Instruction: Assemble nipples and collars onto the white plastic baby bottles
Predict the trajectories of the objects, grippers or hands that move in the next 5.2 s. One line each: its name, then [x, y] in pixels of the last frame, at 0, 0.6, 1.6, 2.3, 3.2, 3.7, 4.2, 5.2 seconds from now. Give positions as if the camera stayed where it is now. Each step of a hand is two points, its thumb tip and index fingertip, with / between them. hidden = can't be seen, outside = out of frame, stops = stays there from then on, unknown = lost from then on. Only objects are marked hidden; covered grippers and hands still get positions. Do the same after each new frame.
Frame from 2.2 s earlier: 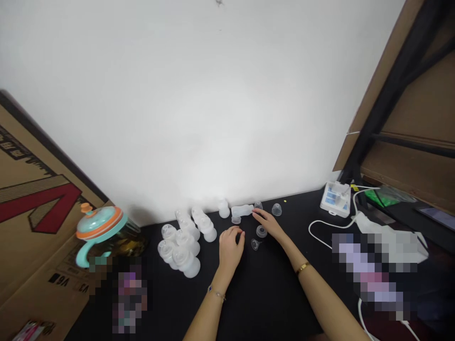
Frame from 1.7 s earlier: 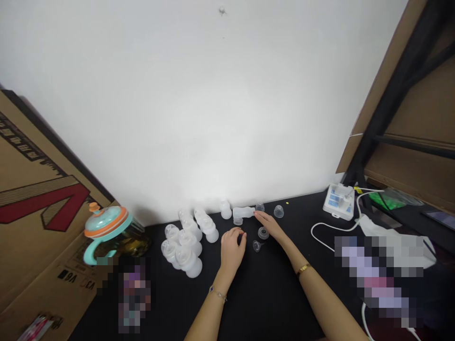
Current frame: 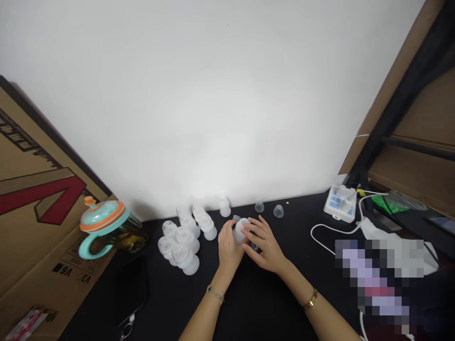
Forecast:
translucent bottle collar: [262, 233] [262, 233] [262, 232] [261, 227] [264, 225] [263, 224] [265, 224] [261, 219]
right hand: [246, 245]/[239, 230] [265, 219]/[260, 211] [263, 228]/[262, 228] [264, 220]/[264, 221] [267, 217]/[264, 218] [268, 216]/[266, 218] [267, 217]/[265, 217] [268, 214]/[268, 214]

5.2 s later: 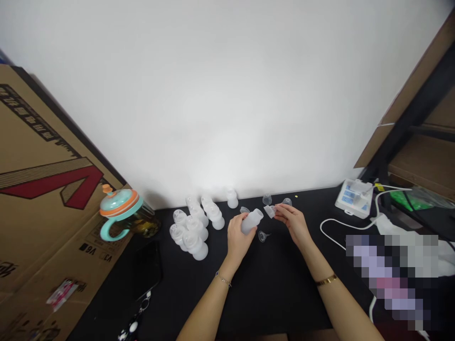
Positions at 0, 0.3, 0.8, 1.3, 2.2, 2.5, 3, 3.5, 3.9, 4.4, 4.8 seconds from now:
left hand: [254, 227]/[250, 215] [255, 228]/[252, 215] [254, 228]/[252, 216] [255, 229]/[252, 216] [260, 229]/[256, 217] stops

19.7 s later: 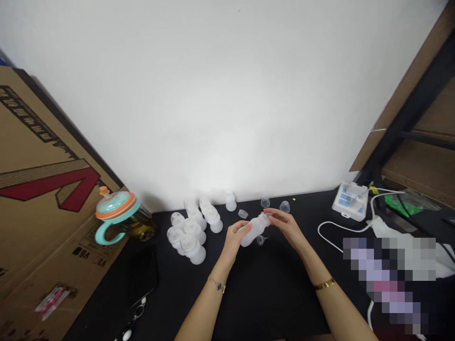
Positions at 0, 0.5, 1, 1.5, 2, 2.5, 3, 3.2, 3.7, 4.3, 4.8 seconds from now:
translucent bottle collar: [265, 219] [266, 220] [266, 220] [265, 219] [264, 219] [263, 219] [263, 219] [264, 220] [265, 221] [270, 226] [272, 228]
left hand: [252, 223]/[254, 226] [252, 224]/[255, 226] [252, 223]/[254, 226] [252, 223]/[255, 226] [252, 224]/[254, 225] [251, 223]/[253, 226] [252, 223]/[253, 227] [252, 223]/[253, 226] [255, 228]/[252, 224] [261, 236]/[257, 226] [263, 240]/[261, 228]
right hand: [269, 217]/[265, 211] [269, 218]/[265, 212] [270, 218]/[265, 210] [270, 218]/[264, 211] [269, 217]/[264, 212] [268, 217]/[263, 212] [267, 218]/[263, 213] [268, 217]/[263, 214] [267, 215]/[265, 217] [267, 213]/[276, 227] [267, 211]/[277, 233]

